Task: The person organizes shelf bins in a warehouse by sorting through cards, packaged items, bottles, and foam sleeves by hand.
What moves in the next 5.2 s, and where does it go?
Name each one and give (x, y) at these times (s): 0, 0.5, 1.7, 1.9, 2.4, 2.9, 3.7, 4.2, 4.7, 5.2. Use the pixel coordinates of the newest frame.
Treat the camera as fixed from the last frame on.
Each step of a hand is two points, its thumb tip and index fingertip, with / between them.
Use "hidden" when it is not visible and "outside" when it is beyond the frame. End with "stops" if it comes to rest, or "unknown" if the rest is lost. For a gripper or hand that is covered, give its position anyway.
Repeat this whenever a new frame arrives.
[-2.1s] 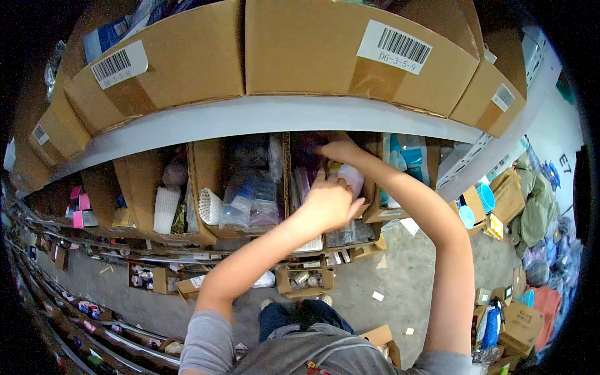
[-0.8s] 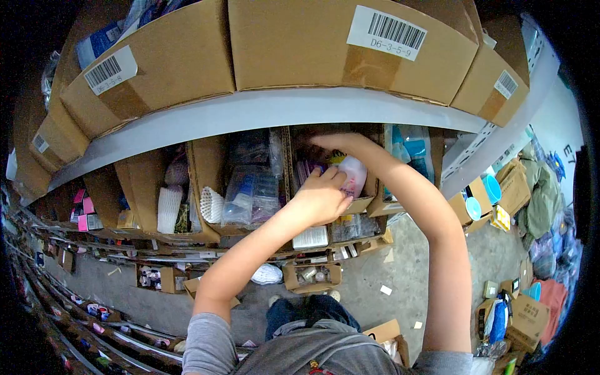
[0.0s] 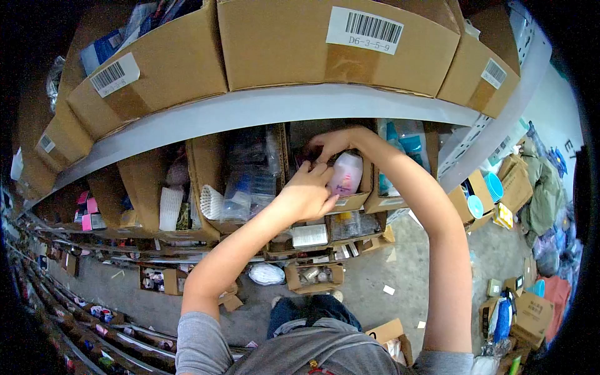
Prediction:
first stack of purple cards: (302, 151) (300, 155) (317, 134) (311, 132) (310, 134) (324, 130) (325, 133) (315, 136) (305, 144) (301, 152)
left hand: (335, 201)/(320, 195) (331, 201)/(322, 192) (287, 165)/(287, 140) (280, 172)/(283, 149) (308, 161)/(298, 139) (309, 124)/(314, 125) (303, 136)/(310, 142) (305, 127)/(318, 133) (301, 132)/(296, 128) (280, 155)/(278, 146)
right hand: (316, 167)/(308, 151) (314, 169)/(309, 145) (321, 98)/(314, 90) (310, 106)/(311, 88) (313, 100)/(312, 89) (326, 104)/(326, 89) (333, 111)/(334, 95) (319, 114)/(321, 98) (299, 132)/(304, 118) (295, 146)/(296, 141)

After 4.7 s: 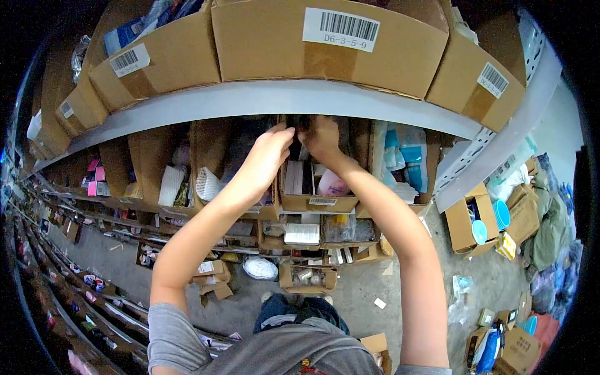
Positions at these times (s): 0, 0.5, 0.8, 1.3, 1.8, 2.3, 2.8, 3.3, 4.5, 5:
left hand: (290, 126)/(290, 123) (268, 145)/(273, 138) (271, 158)/(275, 146) (257, 174)/(264, 158) (267, 183)/(274, 167) (264, 201)/(276, 182) (242, 216)/(258, 201) (207, 222)/(221, 207) (181, 242)/(197, 234) (195, 240)/(212, 235)
right hand: (299, 129)/(306, 116) (294, 142)/(297, 137) (291, 154)/(299, 156) (288, 163)/(284, 129) (288, 155)/(297, 124) (302, 177)/(312, 186) (305, 150)/(315, 141) (281, 196)/(283, 188) (256, 141)/(256, 137) (259, 135)/(258, 130)

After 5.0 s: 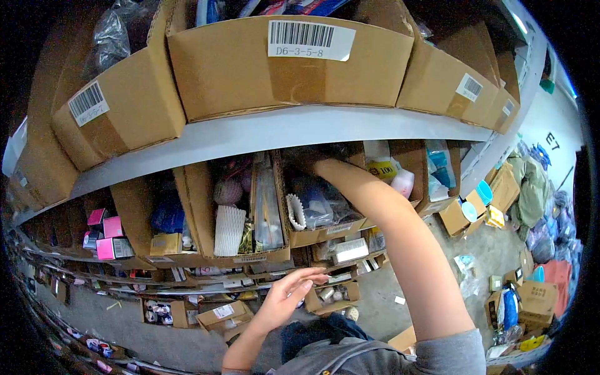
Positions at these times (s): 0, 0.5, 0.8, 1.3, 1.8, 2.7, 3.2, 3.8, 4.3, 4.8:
second stack of purple cards: hidden hidden hidden (311, 177) (375, 218) (416, 200) (429, 231) (443, 227) (429, 213) (408, 160)
left hand: (312, 282)/(322, 271) (300, 288)/(308, 275) (308, 290)/(316, 278) (313, 292)/(322, 279) (354, 254)/(328, 196) (412, 225)/(391, 192) (425, 249)/(408, 225) (448, 250)/(427, 222) (418, 223)/(399, 203) (412, 196)/(386, 162)
right hand: (299, 162)/(293, 157) (298, 162)/(293, 155) (298, 162)/(290, 156) (325, 192)/(304, 172) (384, 218)/(369, 192) (424, 199)/(399, 187) (433, 248)/(421, 200) (436, 249)/(429, 233) (435, 218)/(423, 196) (401, 155)/(397, 144)

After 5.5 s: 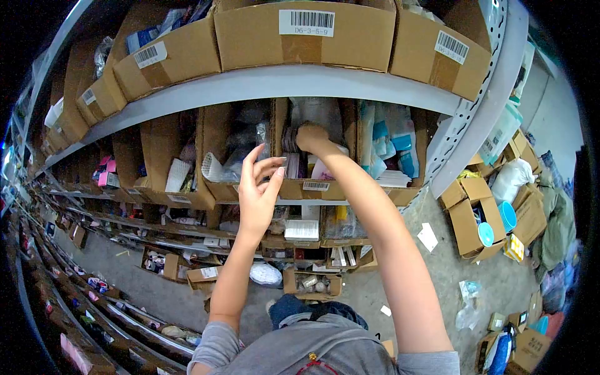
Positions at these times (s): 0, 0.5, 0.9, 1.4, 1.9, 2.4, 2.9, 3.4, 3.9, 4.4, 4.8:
left hand: (280, 169)/(264, 146) (282, 178)/(273, 157) (274, 182)/(267, 165) (260, 182)/(260, 165) (251, 195)/(253, 178) (217, 207)/(221, 190) (198, 217)/(202, 203) (202, 223)/(208, 210) (205, 223)/(212, 211) (216, 225)/(221, 215) (224, 227)/(229, 218)
right hand: (299, 138)/(302, 137) (300, 130)/(310, 141) (295, 148)/(299, 131) (294, 150)/(298, 133) (280, 163)/(301, 155) (249, 148)/(251, 150) (257, 131)/(253, 123) (257, 129)/(255, 116) (262, 119)/(269, 106) (263, 115)/(273, 102) (263, 116)/(274, 102)

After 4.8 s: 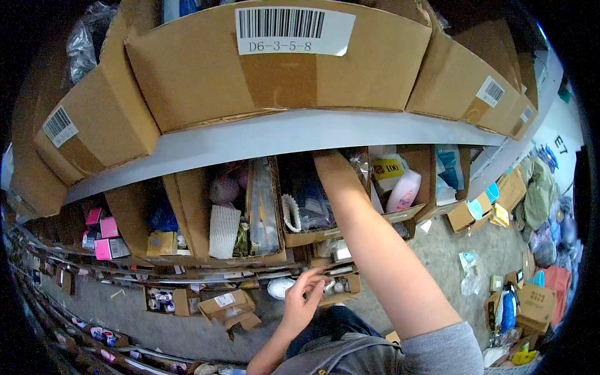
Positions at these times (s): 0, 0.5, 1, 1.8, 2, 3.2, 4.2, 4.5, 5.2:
third stack of purple cards: hidden hidden hidden (399, 227) (410, 231) (429, 258) (426, 255) (422, 253) (427, 258)
left hand: (322, 282)/(321, 269) (318, 286)/(317, 274) (341, 290)/(341, 275) (425, 247)/(387, 197) (439, 246)/(406, 197) (448, 274)/(438, 224) (450, 267)/(428, 223) (443, 261)/(427, 232) (449, 268)/(440, 237)
right hand: (301, 131)/(310, 114) (304, 128)/(314, 112) (311, 139)/(316, 121) (412, 221)/(396, 214) (425, 221)/(408, 217) (443, 245)/(429, 239) (436, 248)/(423, 231) (433, 253)/(422, 234) (421, 237)/(417, 240)

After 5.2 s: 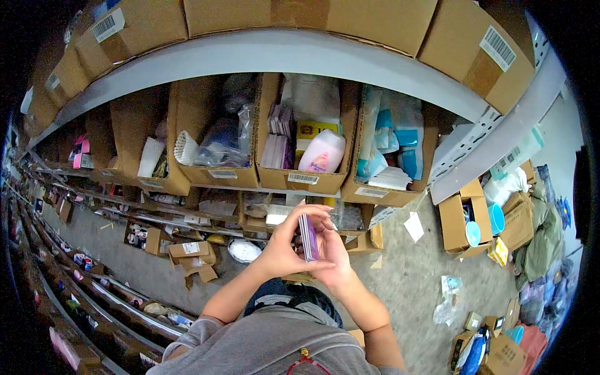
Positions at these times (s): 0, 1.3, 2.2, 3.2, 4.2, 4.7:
third stack of purple cards: (308, 238) (302, 145) (290, 114) (290, 121) (285, 116) (278, 117)
left hand: (333, 264)/(325, 215) (289, 234)/(281, 170) (235, 205)/(245, 180) (230, 206)/(238, 187) (245, 220)/(253, 207) (243, 219)/(252, 211)
right hand: (323, 214)/(308, 213) (309, 160)/(328, 130) (282, 123)/(292, 101) (281, 138)/(281, 126) (284, 105)/(292, 93) (280, 125)/(289, 112)

